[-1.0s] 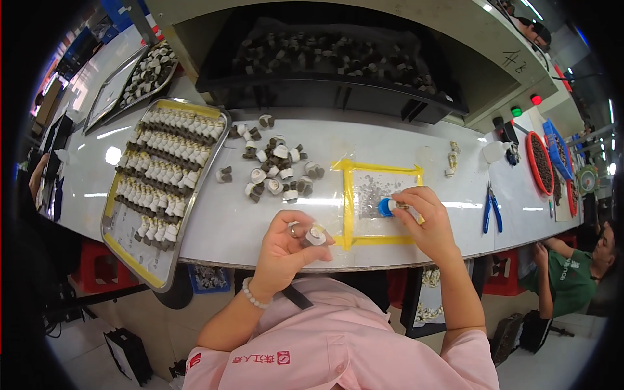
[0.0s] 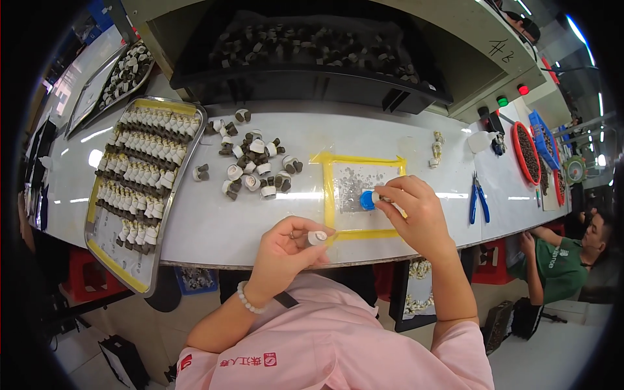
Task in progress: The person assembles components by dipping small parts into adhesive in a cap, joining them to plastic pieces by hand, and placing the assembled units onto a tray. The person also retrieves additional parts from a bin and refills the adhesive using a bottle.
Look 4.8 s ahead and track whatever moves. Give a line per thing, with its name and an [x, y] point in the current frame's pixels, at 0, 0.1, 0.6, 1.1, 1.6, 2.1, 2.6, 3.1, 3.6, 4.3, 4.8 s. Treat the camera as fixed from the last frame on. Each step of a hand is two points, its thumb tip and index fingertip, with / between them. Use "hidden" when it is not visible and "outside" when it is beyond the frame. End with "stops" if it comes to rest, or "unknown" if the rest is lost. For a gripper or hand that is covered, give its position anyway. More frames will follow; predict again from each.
white and dark figurine legs: [316, 238] [323, 235] [329, 240] [331, 246] [328, 243] [296, 226] [277, 225] [107, 240] [117, 234] stops
white and gold figurine torso: [379, 198] [378, 199] [347, 235] [339, 240] [336, 239] [306, 221] [289, 219] [107, 231] [118, 224] stops
white and dark figurine legs: [231, 189] [231, 189] [231, 189] [231, 189] [231, 189] [231, 189] [231, 189] [231, 189] [231, 189] [227, 200] [238, 205]
white and gold figurine torso: [434, 163] [434, 163] [434, 163] [434, 163] [434, 163] [434, 163] [432, 172] [441, 181] [430, 178] [387, 199] [374, 200]
left hand: [322, 251]/[318, 229] [323, 249]/[323, 225] [323, 254]/[325, 231] [322, 257]/[326, 238] [323, 254]/[326, 236] [285, 226]/[298, 213] [264, 228]/[275, 213] [116, 245]/[104, 235] [117, 240]/[107, 225] [232, 211]/[227, 194] [240, 216]/[239, 198]
right hand: [380, 206]/[381, 196] [380, 206]/[379, 195] [353, 243]/[348, 226] [343, 251]/[336, 233] [341, 247]/[335, 232] [428, 171]/[427, 160] [432, 172]/[436, 165] [433, 180]/[442, 177] [434, 180]/[435, 172] [386, 206]/[383, 193] [377, 204]/[372, 193]

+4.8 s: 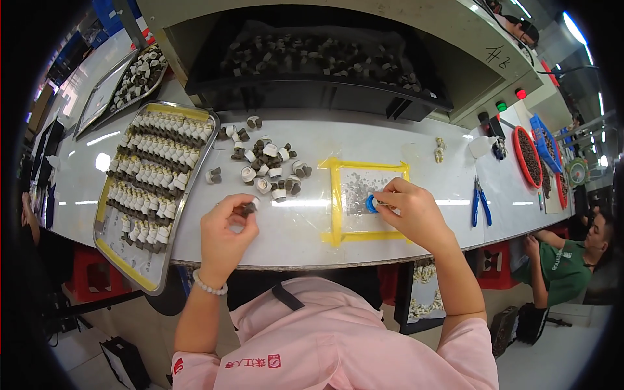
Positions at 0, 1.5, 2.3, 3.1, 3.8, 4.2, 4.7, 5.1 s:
white and dark figurine legs: [250, 207] [323, 246] [330, 247] [102, 234] [107, 231] [107, 231] hidden hidden
white and gold figurine torso: [380, 203] [360, 237] [346, 240] [104, 224] [108, 222] [108, 222] hidden hidden
white and dark figurine legs: [249, 175] [249, 175] [249, 175] [249, 175] [249, 175] [248, 174] [262, 207] [262, 209]
white and gold figurine torso: [439, 155] [439, 155] [439, 155] [445, 156] [427, 187] [421, 187] [382, 202] [380, 201]
left hand: [251, 217]/[251, 200] [311, 261]/[308, 242] [314, 261]/[314, 246] [118, 236]/[109, 228] [135, 227]/[129, 210] [254, 183]/[245, 169] [268, 216]/[262, 200] [268, 219]/[263, 201]
right hand: [382, 208]/[378, 198] [348, 255]/[341, 235] [337, 253]/[330, 238] [442, 163]/[445, 153] [431, 191]/[428, 179] [421, 192]/[421, 180] [385, 211]/[383, 199] [381, 207]/[381, 200]

